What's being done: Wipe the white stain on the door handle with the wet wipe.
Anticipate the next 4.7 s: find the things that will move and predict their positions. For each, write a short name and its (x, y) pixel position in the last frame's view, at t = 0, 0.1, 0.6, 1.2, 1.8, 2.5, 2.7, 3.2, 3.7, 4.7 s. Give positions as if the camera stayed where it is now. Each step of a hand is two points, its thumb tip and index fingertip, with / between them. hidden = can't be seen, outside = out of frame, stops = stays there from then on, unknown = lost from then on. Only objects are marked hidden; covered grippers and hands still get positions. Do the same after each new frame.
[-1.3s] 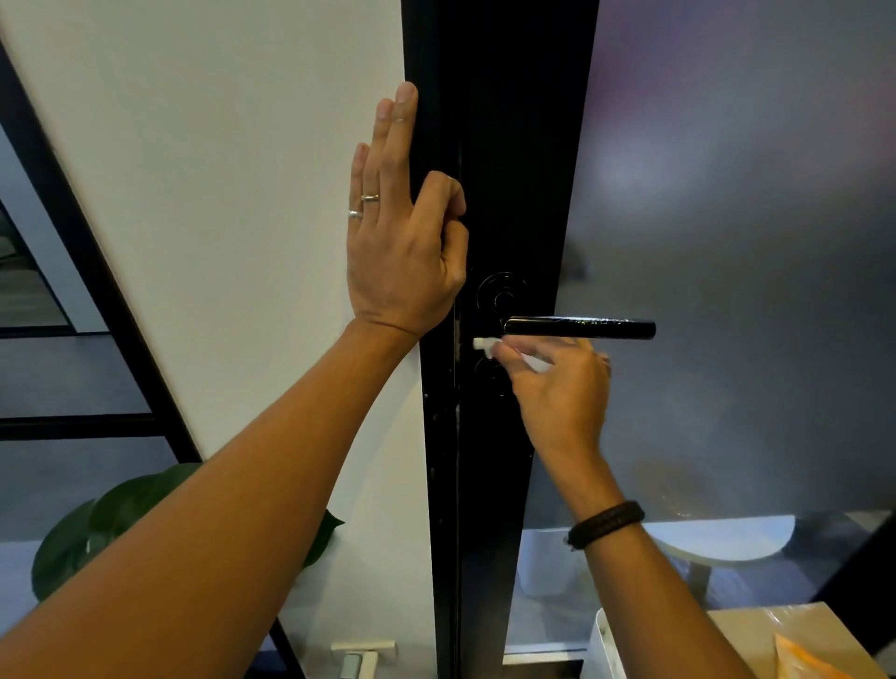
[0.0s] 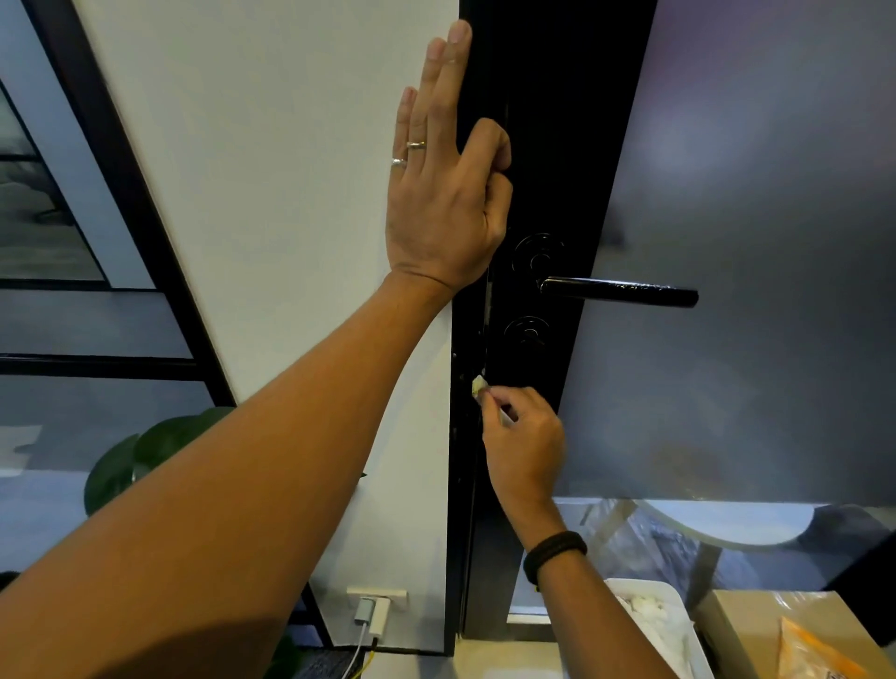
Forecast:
white wet wipe: (484, 392) (502, 395) (545, 372) (522, 399) (537, 335) (495, 331) (544, 323) (603, 333) (635, 516) (685, 637)
left hand: (476, 163)/(488, 160) (478, 162)/(489, 161) (476, 164)/(488, 161) (481, 164)/(490, 163) (486, 164)/(492, 166) (487, 162)/(493, 167) (490, 164)/(495, 166) (552, 279)/(548, 270) (619, 504)/(627, 508) (687, 662)/(687, 665)
right hand: (489, 392)/(489, 393) (509, 396)/(507, 395) (552, 386)/(554, 378) (529, 405)/(527, 396) (551, 341)/(546, 326) (504, 347)/(500, 350) (545, 324)/(539, 315) (605, 329)/(601, 317) (635, 519)/(640, 506) (684, 638)/(702, 611)

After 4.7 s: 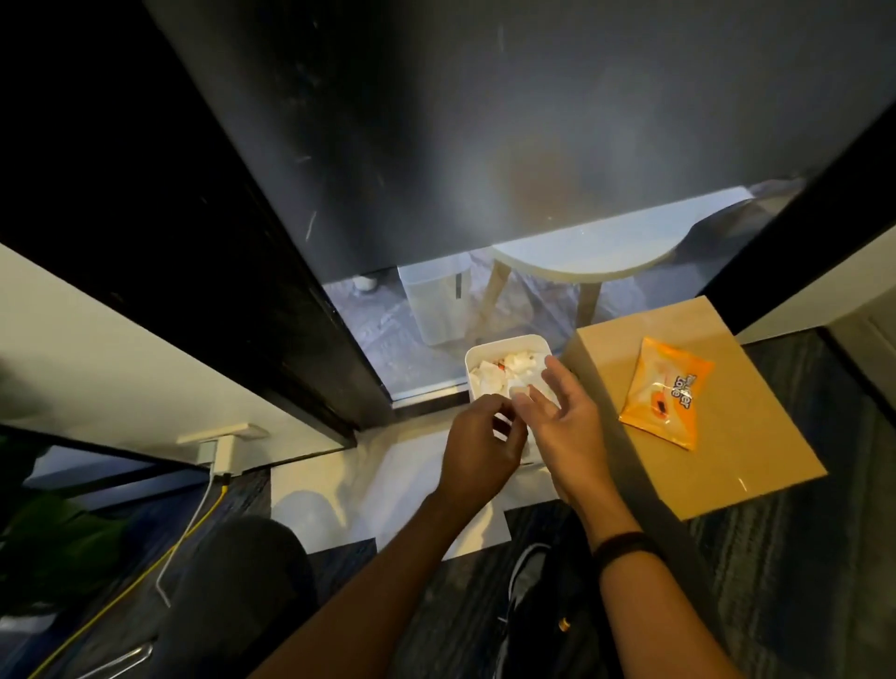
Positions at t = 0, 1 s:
white wet wipe: (524, 392) (502, 392)
left hand: (525, 415)/(525, 418) (497, 389)/(489, 376)
right hand: (519, 395)/(546, 360) (514, 391)/(531, 373)

